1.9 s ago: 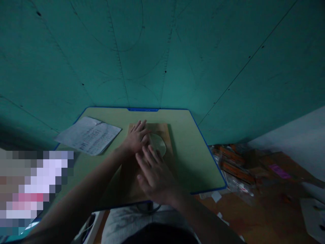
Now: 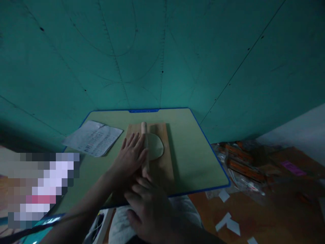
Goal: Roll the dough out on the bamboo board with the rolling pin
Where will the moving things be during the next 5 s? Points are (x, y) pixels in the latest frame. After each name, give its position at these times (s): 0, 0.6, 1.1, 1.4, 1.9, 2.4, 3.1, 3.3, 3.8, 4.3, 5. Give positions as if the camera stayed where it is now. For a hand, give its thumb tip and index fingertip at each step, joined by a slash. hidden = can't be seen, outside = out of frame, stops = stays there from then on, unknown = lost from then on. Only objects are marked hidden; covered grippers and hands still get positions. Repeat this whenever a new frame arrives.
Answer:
wooden rolling pin: (145, 149) (165, 147) (158, 158) (145, 161) (151, 161) (133, 160) (136, 157) (132, 155) (140, 158) (137, 151) (140, 138)
left hand: (144, 149)/(144, 135) (164, 166)/(168, 148) (152, 197)/(168, 176) (139, 197)/(147, 173) (150, 196)/(156, 179) (117, 180)/(121, 163) (130, 165)/(122, 153) (123, 158)/(117, 150) (139, 171)/(129, 154) (127, 152)/(121, 142) (131, 125)/(126, 121)
right hand: (125, 211)/(122, 195) (174, 149)/(167, 140) (156, 141)/(153, 134) (133, 140)/(133, 133) (151, 143)/(148, 136) (131, 135)/(131, 132) (132, 137)/(134, 128) (129, 134)/(132, 127) (148, 150)/(146, 137) (142, 142)/(143, 135) (146, 126)/(148, 122)

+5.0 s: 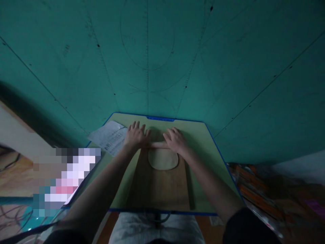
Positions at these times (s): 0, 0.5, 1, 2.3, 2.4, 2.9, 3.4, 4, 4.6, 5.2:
wooden rolling pin: (156, 145) (157, 156) (159, 153) (165, 155) (169, 154) (156, 158) (163, 158) (169, 164) (152, 147) (165, 149)
left hand: (150, 131)/(145, 126) (150, 149)/(146, 139) (153, 139)/(151, 134) (180, 134)/(176, 131) (186, 133)/(180, 133) (158, 139)/(160, 136) (173, 136)/(172, 133) (179, 139)/(179, 135) (149, 164)/(151, 150) (168, 169)/(167, 152)
right hand: (164, 135)/(165, 131) (168, 160)/(166, 151) (169, 155)/(166, 147) (166, 181)/(162, 164) (170, 178)/(166, 163) (143, 186)/(143, 172) (158, 186)/(155, 167) (178, 188)/(171, 178) (151, 124)/(147, 125) (166, 136)/(165, 131)

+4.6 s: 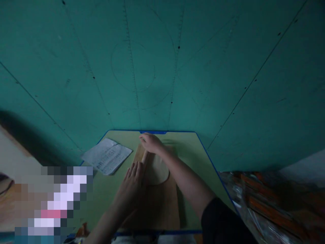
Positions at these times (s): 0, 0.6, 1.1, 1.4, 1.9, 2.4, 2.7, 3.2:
wooden rolling pin: (144, 161) (156, 162) (157, 165) (155, 165) (161, 167) (153, 166) (162, 168) (148, 167)
left hand: (141, 179)/(142, 165) (158, 183)/(157, 165) (162, 191)/(158, 172) (152, 184)/(150, 168) (168, 202)/(165, 178) (154, 187)/(151, 168) (167, 199)/(168, 177) (141, 174)/(140, 162)
right hand: (141, 139)/(138, 140) (157, 149)/(157, 144) (162, 151)/(160, 145) (158, 150)/(158, 144) (168, 155)/(166, 147) (153, 149)/(153, 142) (170, 155)/(168, 147) (152, 146)/(151, 145)

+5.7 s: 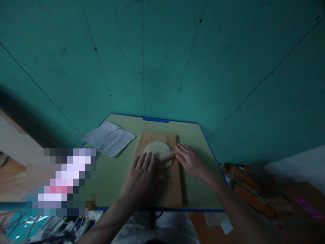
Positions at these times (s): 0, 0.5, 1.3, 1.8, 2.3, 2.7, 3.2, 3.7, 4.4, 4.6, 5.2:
wooden rolling pin: (164, 159) (160, 157) (158, 164) (161, 157) (165, 158) (152, 167) (157, 149) (158, 143) (157, 145) (156, 148) (159, 144)
left hand: (159, 172)/(155, 156) (151, 162)/(150, 150) (146, 167)/(146, 152) (154, 147)/(153, 141) (159, 144)/(155, 144) (148, 152)/(147, 144) (145, 148)/(143, 143) (151, 130)/(151, 131) (150, 139)/(148, 133) (149, 144)/(148, 137) (154, 138)/(150, 130)
right hand: (175, 155)/(172, 146) (172, 158)/(170, 149) (168, 195)/(168, 167) (171, 169)/(168, 151) (177, 166)/(172, 152) (154, 207)/(146, 185) (172, 155)/(166, 151) (168, 139)/(168, 138) (165, 138)/(168, 133) (166, 143)/(167, 137) (171, 134)/(169, 133)

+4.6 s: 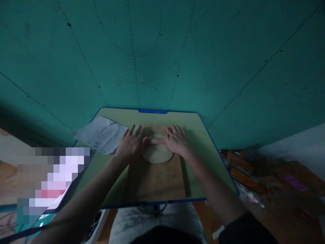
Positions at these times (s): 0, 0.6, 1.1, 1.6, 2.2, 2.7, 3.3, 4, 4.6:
wooden rolling pin: (155, 142) (158, 138) (156, 145) (155, 139) (153, 152) (157, 136) (154, 141) (149, 141) (151, 155)
left hand: (147, 139)/(145, 131) (152, 132)/(147, 124) (146, 145)/(146, 140) (147, 133)/(146, 127) (144, 163)/(144, 151) unknown
right hand: (165, 135)/(166, 129) (169, 126)/(167, 125) (166, 143)/(164, 134) (166, 130)/(167, 126) (164, 159)/(166, 144) (162, 122)/(164, 116) (158, 133)/(159, 124) (147, 125)/(150, 122) (141, 156)/(144, 143)

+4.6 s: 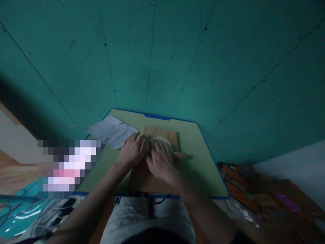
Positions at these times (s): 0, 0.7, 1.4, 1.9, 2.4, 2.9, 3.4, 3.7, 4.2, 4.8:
wooden rolling pin: (155, 153) (155, 144) (154, 158) (156, 153) (158, 152) (157, 152) (156, 152) (156, 160) (145, 150) (121, 139)
left hand: (145, 141)/(146, 138) (149, 132)/(147, 133) (150, 161)/(148, 148) (153, 148)/(150, 140) (151, 149)/(151, 140) (152, 150)/(149, 138) (151, 149)/(148, 140) (151, 175)/(150, 156) (128, 159)/(129, 155) (115, 159)/(113, 160)
right hand: (146, 152)/(149, 142) (153, 129)/(154, 129) (158, 162)/(158, 150) (174, 143)/(172, 141) (171, 146)/(172, 138) (168, 142)/(169, 135) (169, 145)/(168, 137) (170, 168)/(171, 152) (182, 153)/(178, 141) (154, 180)/(153, 159)

